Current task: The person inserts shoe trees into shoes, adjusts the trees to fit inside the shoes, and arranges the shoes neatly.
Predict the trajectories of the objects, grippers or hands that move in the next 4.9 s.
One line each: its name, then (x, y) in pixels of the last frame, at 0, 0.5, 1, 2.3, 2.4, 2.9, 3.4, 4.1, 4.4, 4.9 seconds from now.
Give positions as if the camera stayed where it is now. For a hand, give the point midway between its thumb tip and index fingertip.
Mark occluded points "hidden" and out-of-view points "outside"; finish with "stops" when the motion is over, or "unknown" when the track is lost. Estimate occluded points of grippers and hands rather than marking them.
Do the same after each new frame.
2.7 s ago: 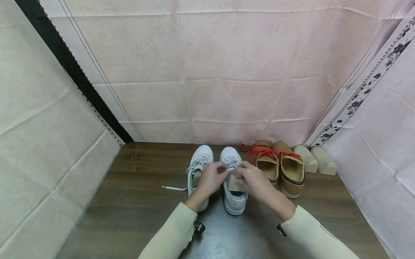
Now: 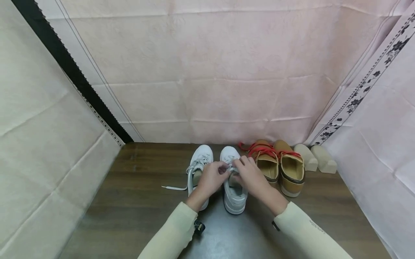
white sneaker: (200, 171) (200, 171) (200, 177) (193, 175) (192, 174) (181, 171) (168, 169) (159, 167) stops
white sneaker: (233, 180) (234, 180) (234, 180) (215, 175) (214, 175) (203, 172) (191, 170) (183, 168) stops
beige foam shoe tree: (234, 181) (185, 166) stops
left hand: (229, 170) (211, 163) (189, 171) (184, 173) (182, 173) (170, 170) (157, 168) (145, 164) (145, 165) (152, 149)
right hand: (232, 172) (241, 177) (243, 182) (221, 175) (219, 174) (207, 171) (194, 168) (186, 167) (188, 167) (205, 164)

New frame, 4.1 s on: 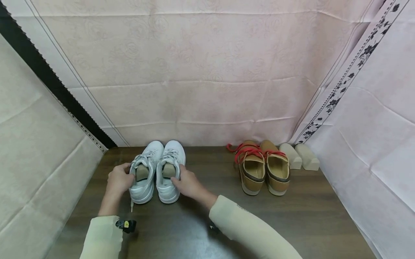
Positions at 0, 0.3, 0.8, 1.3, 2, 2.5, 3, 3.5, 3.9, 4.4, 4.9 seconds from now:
tan shoe with red laces: (252, 168) (252, 168) (252, 168) (252, 168) (252, 168) (252, 168) (252, 169) (242, 172) (232, 176) (222, 180) (215, 182)
tan shoe with red laces: (276, 168) (276, 168) (276, 168) (276, 168) (276, 168) (276, 168) (274, 168) (265, 172) (255, 175) (244, 179) (238, 181)
left hand: (130, 170) (130, 170) (137, 154) (162, 152) (194, 159) (209, 163) (210, 163) (213, 163) (212, 166) (209, 169) (205, 172)
right hand: (174, 171) (175, 171) (192, 167) (226, 162) (263, 163) (264, 165) (262, 166) (252, 170) (241, 174) (229, 179) (223, 180)

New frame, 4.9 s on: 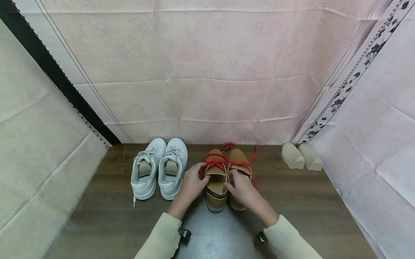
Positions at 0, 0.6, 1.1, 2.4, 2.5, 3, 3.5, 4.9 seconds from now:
tan shoe with red laces: (216, 180) (211, 180) (209, 179) stops
beige foam shoe tree: (293, 156) (293, 156) (293, 156) (291, 155) (291, 155) (291, 155) (291, 155) (284, 158)
left hand: (206, 170) (201, 167) stops
right hand: (224, 179) (247, 167) (287, 155) (298, 158) (297, 159) (298, 159) (297, 159) (292, 162)

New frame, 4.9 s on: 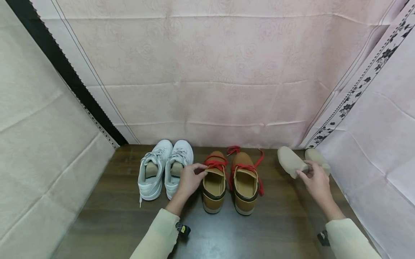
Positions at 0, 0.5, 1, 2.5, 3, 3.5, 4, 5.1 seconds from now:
beige foam shoe tree: (291, 162) (283, 163) (272, 164) (241, 183) (230, 190) (221, 189) (216, 187) (214, 183)
right hand: (300, 166) (292, 167) (282, 167) (252, 182) (240, 187) (228, 188) (220, 184) (215, 178)

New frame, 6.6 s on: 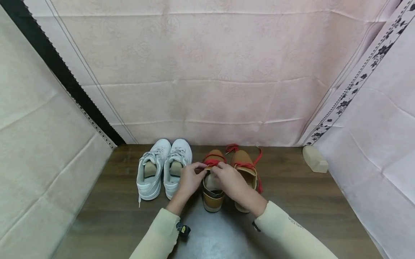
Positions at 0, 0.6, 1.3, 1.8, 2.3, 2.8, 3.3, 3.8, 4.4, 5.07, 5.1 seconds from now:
left hand: (206, 168) (205, 168) (205, 168) (205, 168) (206, 168) (206, 169) (208, 170) (224, 167) (238, 165) stops
right hand: (211, 177) (211, 177) (212, 174) (212, 173) (213, 173) (231, 167) (258, 162) (278, 159) (301, 158) (315, 157) (315, 157)

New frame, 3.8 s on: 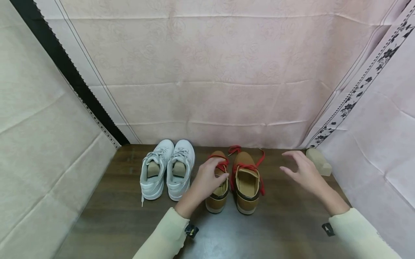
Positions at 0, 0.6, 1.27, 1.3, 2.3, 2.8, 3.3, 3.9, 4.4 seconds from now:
beige foam shoe tree: (319, 162) (319, 162) (318, 161) (318, 161) (318, 161) (318, 161) (318, 162) (315, 163) (305, 161)
left hand: (226, 168) (240, 166) (242, 168) stops
right hand: (280, 161) (304, 160) (318, 160) (318, 160) (323, 164) (323, 166) (323, 167) (320, 169) (311, 166)

